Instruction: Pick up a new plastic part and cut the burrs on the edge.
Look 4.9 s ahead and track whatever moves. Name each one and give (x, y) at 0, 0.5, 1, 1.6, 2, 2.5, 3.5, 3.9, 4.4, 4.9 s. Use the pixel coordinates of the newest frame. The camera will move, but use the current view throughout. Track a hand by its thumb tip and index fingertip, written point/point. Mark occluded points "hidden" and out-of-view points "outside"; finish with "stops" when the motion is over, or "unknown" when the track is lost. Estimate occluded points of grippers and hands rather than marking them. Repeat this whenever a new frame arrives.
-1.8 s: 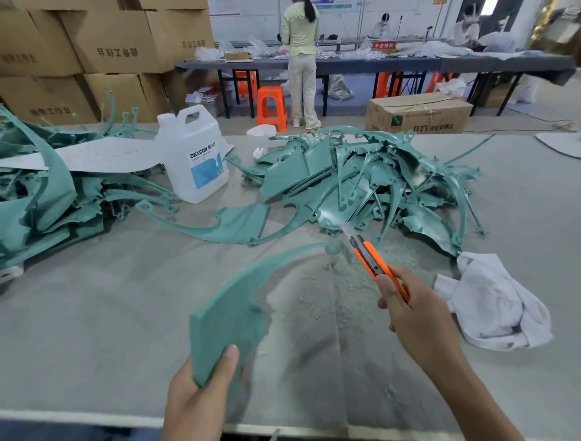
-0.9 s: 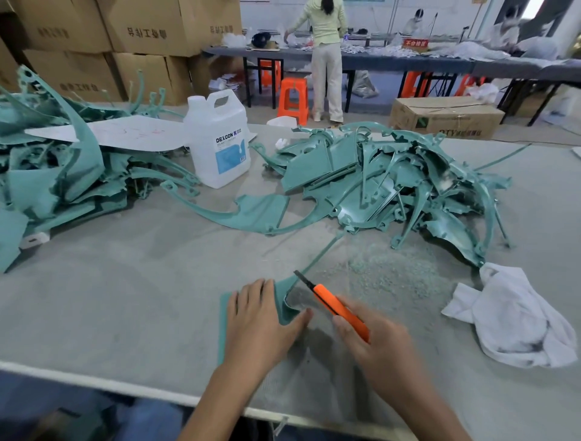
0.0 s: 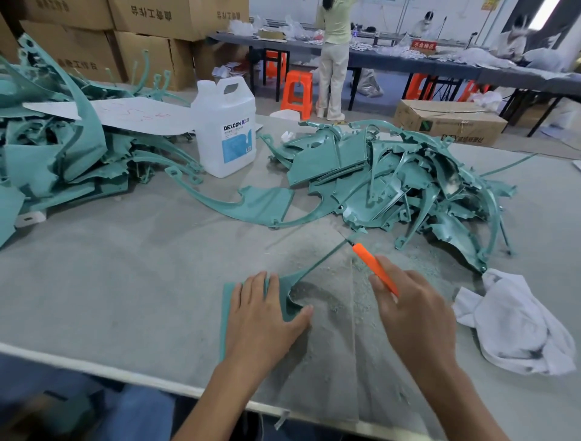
green curved plastic part: (271, 291) (271, 291) (271, 290) (273, 290) (273, 289) (235, 310) (210, 249) (199, 256) (199, 259) (289, 279)
orange utility knife: (374, 266) (354, 284) (369, 278) (349, 308) (350, 306) (398, 289) (369, 297) (380, 295) (387, 291) (410, 290)
left hand: (308, 306)/(272, 269) (308, 306)/(272, 269) (307, 305)/(273, 267) (307, 306)/(273, 267) (308, 305)/(274, 267) (319, 279)/(304, 255) (316, 261)/(316, 270) (320, 256)/(314, 272) (327, 250)/(319, 266) (398, 276)/(374, 298)
right hand: (376, 276)/(379, 248) (356, 301)/(358, 272) (370, 295)/(369, 266) (357, 324)/(348, 296) (354, 321)/(346, 293) (393, 309)/(401, 284) (374, 310)/(375, 292) (386, 306)/(385, 288) (392, 303)/(391, 286) (413, 302)/(408, 288)

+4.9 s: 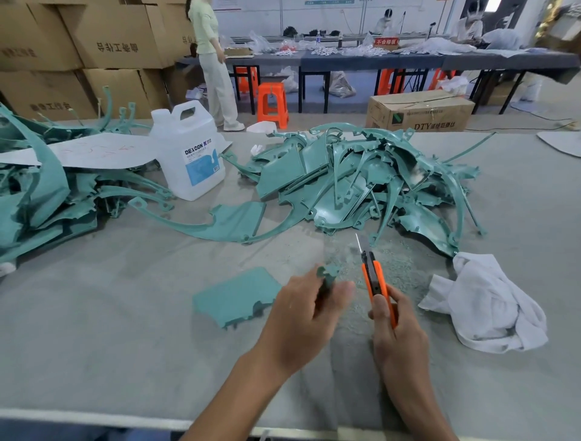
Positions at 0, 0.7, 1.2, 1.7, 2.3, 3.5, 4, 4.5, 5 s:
green curved plastic part: (243, 296) (259, 295) (272, 302) (272, 302) (266, 290) (271, 294) (269, 293) (270, 291) (279, 284)
orange utility knife: (378, 286) (382, 285) (343, 307) (330, 314) (331, 319) (335, 317) (329, 327) (338, 321) (362, 300)
left hand: (350, 278)/(331, 303) (267, 325)/(266, 287) (290, 328)/(266, 286) (294, 327)/(266, 287) (273, 319)/(267, 279) (281, 327)/(261, 283) (277, 320)/(260, 286) (277, 316)/(258, 285) (245, 294)/(246, 287)
right hand: (380, 299)/(376, 285) (385, 298)/(384, 286) (342, 321)/(347, 301) (333, 333)/(332, 316) (336, 331)/(334, 317) (335, 333)/(335, 316) (335, 340)/(332, 325) (339, 335)/(337, 318) (360, 315)/(363, 296)

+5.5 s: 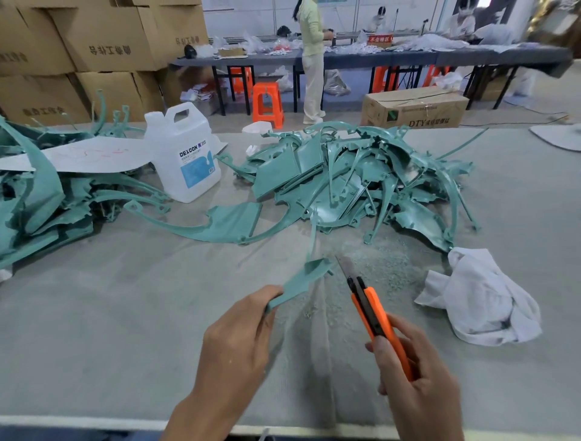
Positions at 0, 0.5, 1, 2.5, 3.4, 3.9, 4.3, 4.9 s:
green curved plastic part: (300, 282) (285, 270) (281, 280) (283, 280) (324, 284) (312, 322) (264, 275) (267, 273)
orange utility knife: (378, 323) (349, 328) (356, 313) (351, 297) (369, 289) (317, 286) (355, 343) (330, 333)
left hand: (270, 308)/(278, 286) (265, 291)/(265, 277) (262, 301)/(266, 288) (270, 293)/(261, 272) (293, 292)/(315, 284) (330, 324)/(320, 293) (265, 264)/(272, 260) (271, 232)/(254, 263)
right hand: (374, 347)/(381, 320) (356, 370)/(355, 324) (360, 339)/(362, 302) (352, 314)/(350, 292) (338, 305)/(338, 300) (309, 350)/(292, 320) (349, 336)/(339, 334) (328, 331)/(323, 314)

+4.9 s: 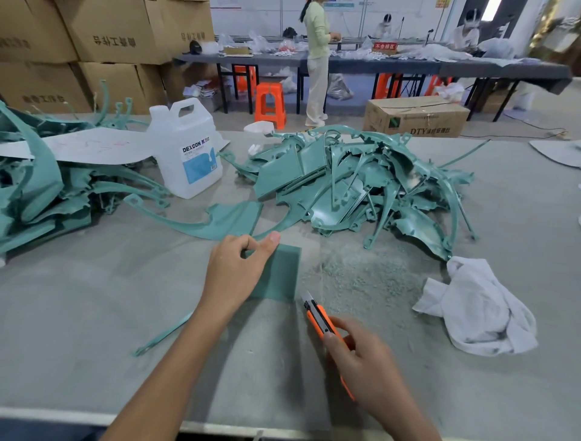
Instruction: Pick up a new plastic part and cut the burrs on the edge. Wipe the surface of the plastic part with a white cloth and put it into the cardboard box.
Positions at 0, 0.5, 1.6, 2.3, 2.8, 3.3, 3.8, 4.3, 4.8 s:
green curved plastic part: (268, 273) (268, 273) (271, 289) (272, 284) (246, 276) (261, 302) (275, 328) (270, 316) (287, 351)
orange utility knife: (329, 336) (321, 327) (337, 324) (381, 338) stops
white cloth: (478, 307) (478, 307) (478, 307) (472, 295) (483, 291) (300, 284) (286, 272) (340, 236) (394, 238)
left hand: (274, 232)/(256, 262) (253, 237)/(246, 265) (256, 246)/(250, 273) (300, 287)/(264, 253) (292, 315)/(225, 252) unknown
right hand: (326, 334)/(321, 317) (323, 322)/(311, 309) (342, 312)/(331, 287) (436, 297)/(454, 275) (488, 274)/(479, 292) (331, 250)/(306, 229) (304, 271)/(294, 227) (363, 237)/(353, 242) (393, 218)/(432, 211)

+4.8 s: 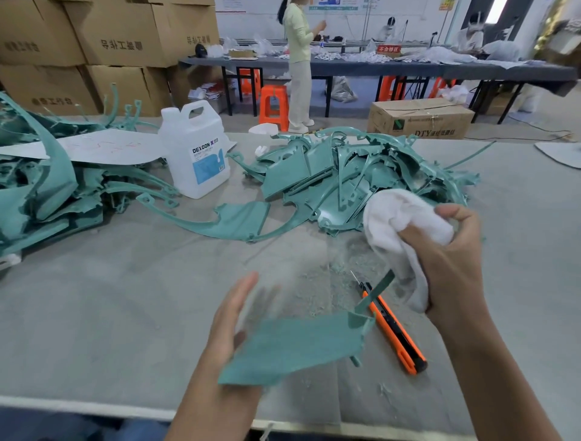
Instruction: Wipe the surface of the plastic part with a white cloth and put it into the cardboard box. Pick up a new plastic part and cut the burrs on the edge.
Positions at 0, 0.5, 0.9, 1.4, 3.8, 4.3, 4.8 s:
green curved plastic part: (300, 344) (294, 345) (271, 307) (290, 292) hidden hidden hidden
white cloth: (402, 236) (422, 229) (384, 248) (334, 238) hidden hidden (475, 283)
left hand: (272, 327)/(271, 281) (237, 310)/(265, 304) (248, 308)/(242, 264) (296, 343)/(286, 267) unknown
right hand: (402, 216)/(440, 209) (431, 212)/(448, 178) (395, 240)/(394, 255) (333, 262)/(328, 230) unknown

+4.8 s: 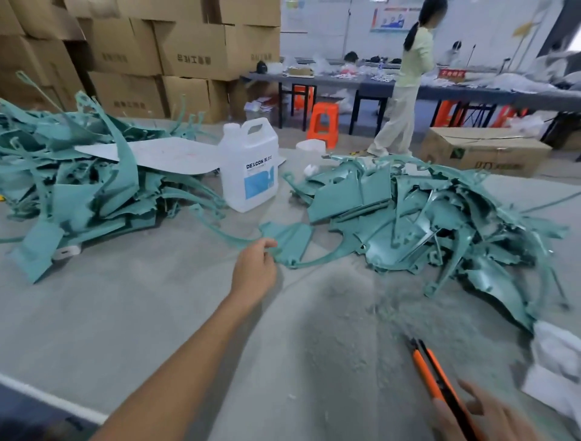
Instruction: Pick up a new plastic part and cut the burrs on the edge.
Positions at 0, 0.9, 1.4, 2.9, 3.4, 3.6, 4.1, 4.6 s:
orange utility knife: hidden hidden (415, 412) (351, 409) (354, 386) (385, 360) (444, 382) (421, 387)
green curved plastic part: hidden hidden (314, 327) (326, 348) (325, 349) (325, 347) (339, 347) (342, 337)

